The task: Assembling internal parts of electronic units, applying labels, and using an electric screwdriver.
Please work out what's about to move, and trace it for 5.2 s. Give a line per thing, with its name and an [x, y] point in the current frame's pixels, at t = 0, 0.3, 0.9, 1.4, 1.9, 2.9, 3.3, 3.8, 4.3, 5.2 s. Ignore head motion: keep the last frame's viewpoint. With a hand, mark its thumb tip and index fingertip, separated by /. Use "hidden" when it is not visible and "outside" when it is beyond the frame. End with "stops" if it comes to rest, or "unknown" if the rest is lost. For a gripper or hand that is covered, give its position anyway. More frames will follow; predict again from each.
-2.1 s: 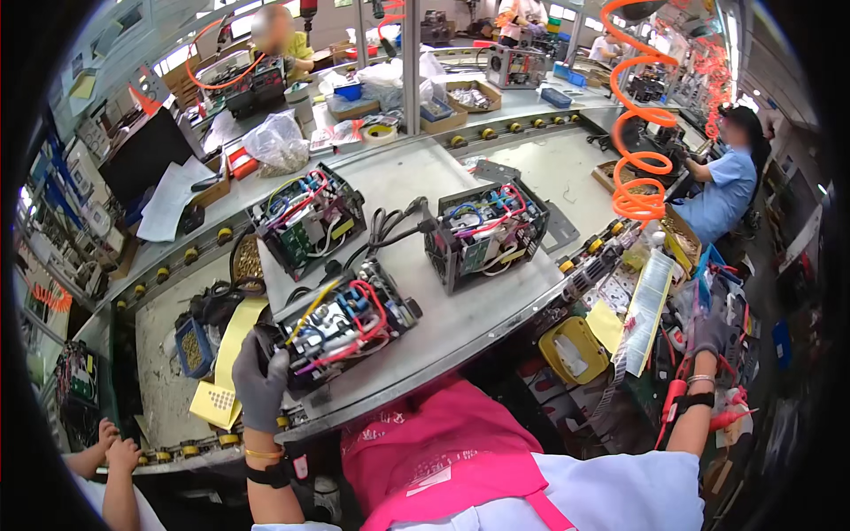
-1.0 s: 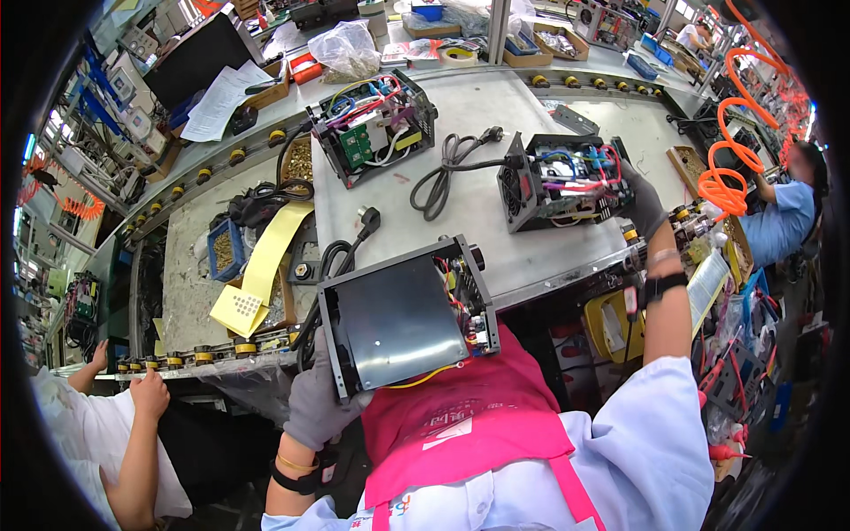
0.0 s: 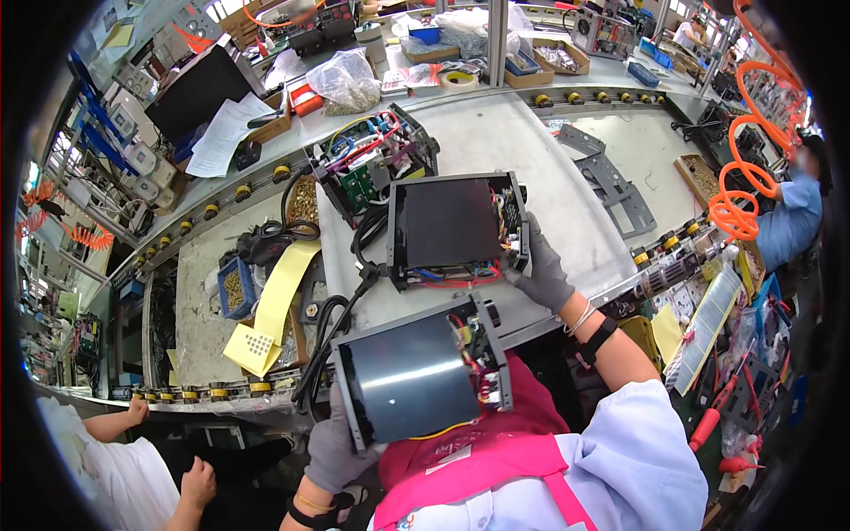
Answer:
black open-frame welder unit with power cord: [418, 374] [464, 354] [453, 343] stops
black open-frame welder unit with power cord: [458, 228] [452, 239] [450, 244] [437, 240] stops
black open-frame welder unit with power cord: [372, 159] [372, 159] [372, 159] [371, 170] [369, 169] [402, 152] [406, 156] [421, 144] [410, 154] [410, 154]
red squeeze glue bottle: [705, 427] [705, 427] [705, 427] [705, 427] [705, 427] [705, 427] [705, 427] [705, 427] [705, 427] [554, 96]
left hand: [388, 442]/[332, 382] [425, 434]/[376, 361] [334, 207]/[315, 178] [319, 166]/[300, 173] [323, 169]/[315, 169] [367, 211]/[362, 179] [358, 213]/[360, 184] [401, 178]/[407, 154] [443, 173]/[434, 140] [460, 197]/[451, 147]
right hand: [506, 266]/[532, 211] [517, 274]/[521, 215] [500, 226]/[482, 178] [484, 234]/[472, 184] [457, 158]/[462, 123] [450, 170]/[442, 125] [443, 176]/[449, 160] [501, 156]/[501, 139] [720, 398]/[724, 396] [536, 106]/[559, 80]

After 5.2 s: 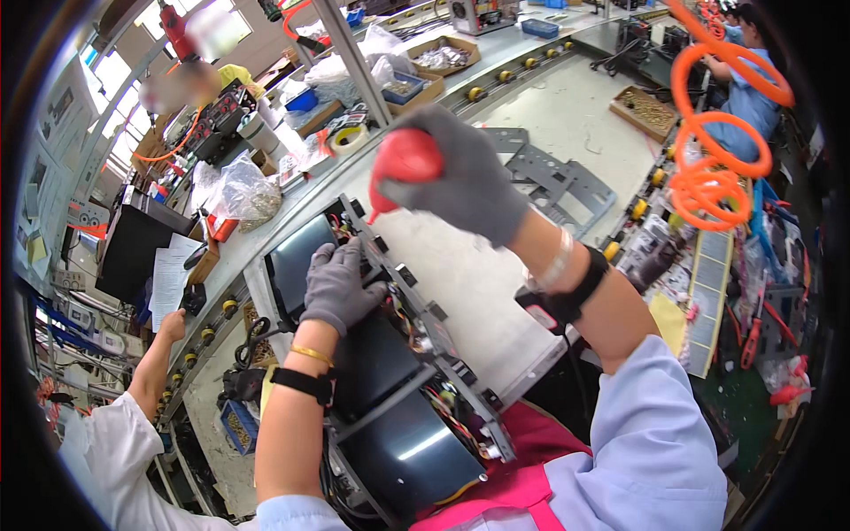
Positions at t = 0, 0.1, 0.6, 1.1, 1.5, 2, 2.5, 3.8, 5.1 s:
red squeeze glue bottle: [402, 162] [362, 154] [325, 169] [323, 176] [363, 170] [360, 181] [362, 180] [357, 177] [388, 158]
left hand: [382, 286]/[352, 236] [381, 291]/[352, 240] [379, 293]/[353, 240] [377, 292]/[353, 241] [346, 289]/[315, 241] unknown
right hand: [388, 186]/[403, 132] [345, 173]/[360, 130] [316, 187]/[320, 150] [317, 191]/[319, 154] [349, 172]/[359, 135] [343, 187]/[353, 152] [346, 181]/[358, 147] [340, 181]/[364, 156] [370, 155]/[405, 128]

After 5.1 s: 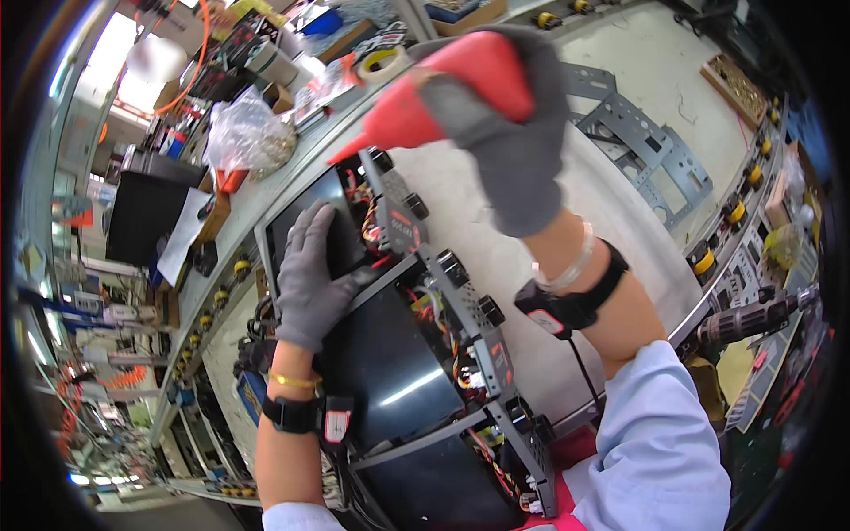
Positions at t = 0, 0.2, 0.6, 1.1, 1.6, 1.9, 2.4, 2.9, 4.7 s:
red squeeze glue bottle: [445, 96] [492, 196] [427, 239] [582, 376] [577, 374] [573, 374] [590, 297] [517, 263] [502, 237]
left hand: [370, 273]/[330, 207] [374, 263]/[328, 201] [382, 261]/[332, 200] [374, 254]/[329, 196] [377, 255]/[330, 197] [375, 255]/[328, 197] [364, 264]/[324, 202] [360, 269]/[322, 204] [374, 265]/[330, 203]
right hand: [411, 90]/[478, 45] [455, 171]/[478, 91] [387, 270]/[397, 198] [531, 376]/[573, 287] [512, 380]/[555, 319] [510, 388]/[551, 322] [586, 311]/[626, 217] [474, 294]/[497, 218] [509, 228]/[519, 160]

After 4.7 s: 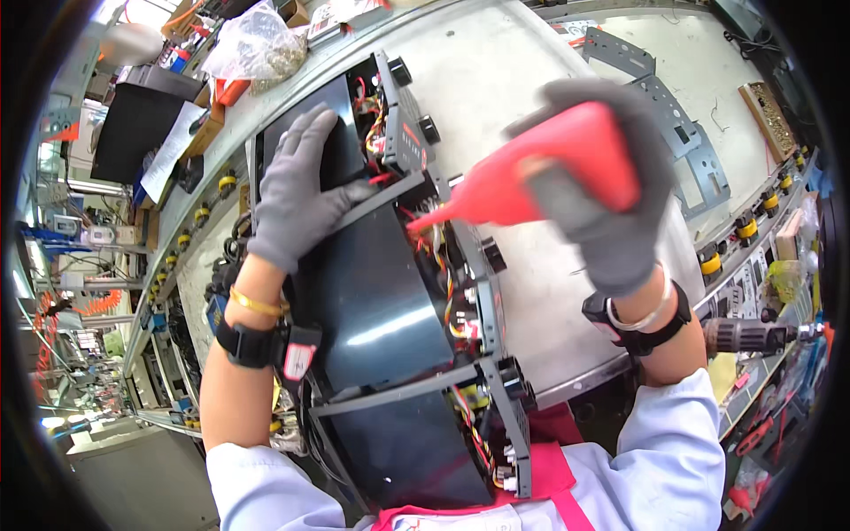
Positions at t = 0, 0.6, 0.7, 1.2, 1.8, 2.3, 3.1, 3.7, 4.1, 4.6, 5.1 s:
black open-frame welder unit with power cord: [418, 445] [418, 445] [418, 445] [414, 428] [401, 431] [394, 433] [418, 419] [420, 425] [412, 430] [425, 434] [425, 434]
red squeeze glue bottle: [538, 170] [561, 498] [548, 511] [622, 484] [588, 468] [589, 468] [623, 529] outside outside [656, 359] [639, 242]
left hand: [371, 189]/[333, 113] [287, 289]/[253, 195] [301, 432]/[247, 332] [392, 508]/[314, 440] [385, 507]/[307, 443] [381, 505]/[305, 445] [390, 500]/[315, 441] [400, 500]/[322, 444] [395, 504]/[319, 451] [265, 300]/[234, 261] [286, 199]/[262, 167]
right hand: [549, 162]/[573, 90] [535, 477]/[569, 484] [527, 487]/[545, 512] [575, 480]/[650, 472] [550, 471]/[606, 447] [551, 480]/[599, 450] outside/[643, 520] outside outside [701, 391]/[683, 332] [679, 281]/[677, 215]

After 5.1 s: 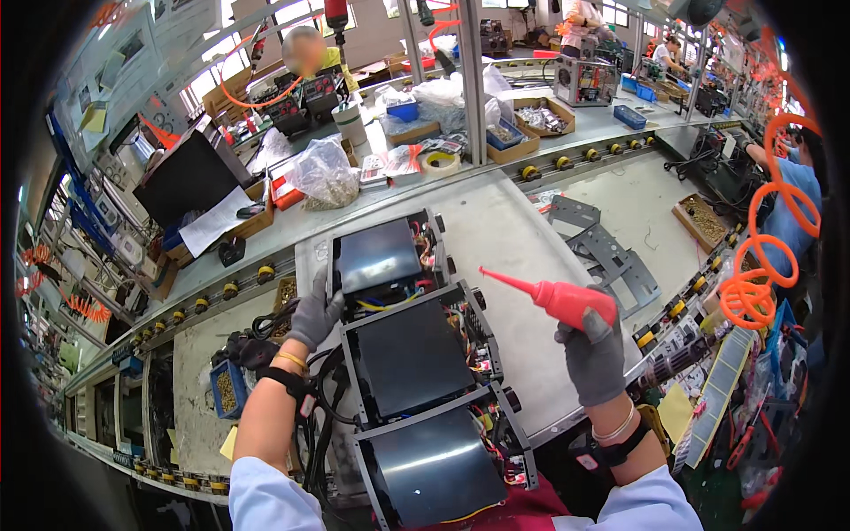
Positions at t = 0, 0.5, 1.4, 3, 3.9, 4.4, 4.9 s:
black open-frame welder unit with power cord: [388, 259] [378, 244] [376, 249] [376, 248] [376, 244] [368, 244] [368, 244]
red squeeze glue bottle: [571, 303] [507, 208] [425, 212] [439, 246] [433, 249] [457, 248] [450, 245]
left hand: [340, 293]/[325, 265] [314, 240]/[316, 260] [327, 248]/[319, 262] [323, 244]/[311, 253] [323, 242]/[311, 251] [315, 274]/[299, 261] [377, 410]/[349, 369]
right hand: [594, 311]/[591, 288] [511, 211]/[524, 176] [416, 218]/[418, 193] [440, 254]/[429, 230] [439, 257]/[421, 229] [452, 254]/[454, 229] [442, 250]/[446, 228]

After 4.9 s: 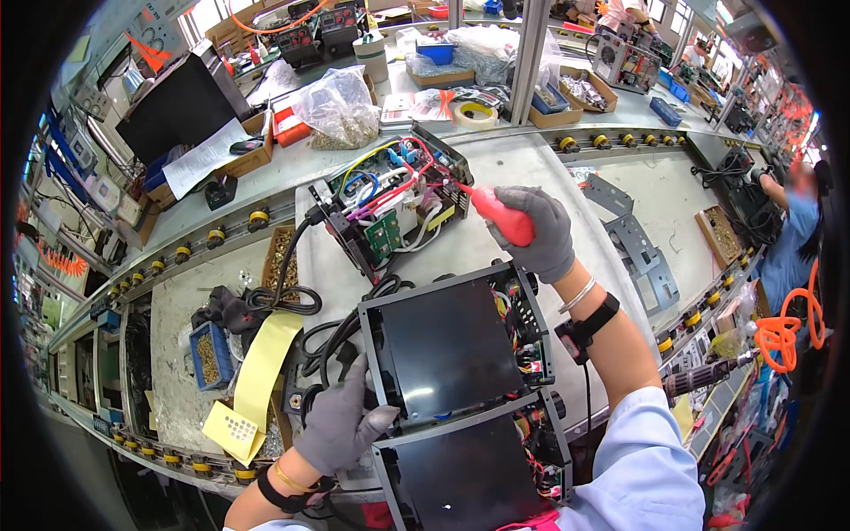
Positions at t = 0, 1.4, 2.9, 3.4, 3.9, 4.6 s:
black open-frame welder unit with power cord: [454, 345] [468, 312] [466, 303] stops
red squeeze glue bottle: [503, 216] [615, 341] [584, 296] [633, 373] [579, 339] [579, 346]
left hand: [398, 411]/[360, 353] [391, 327]/[387, 300] [396, 316]/[389, 292] [394, 316]/[386, 292] [387, 318]/[382, 295] [388, 321]/[382, 297]
right hand: [490, 220]/[505, 194] [589, 350]/[639, 330] [558, 292]/[593, 268] [607, 369]/[659, 353] [561, 344]/[594, 326] [557, 353]/[589, 334]

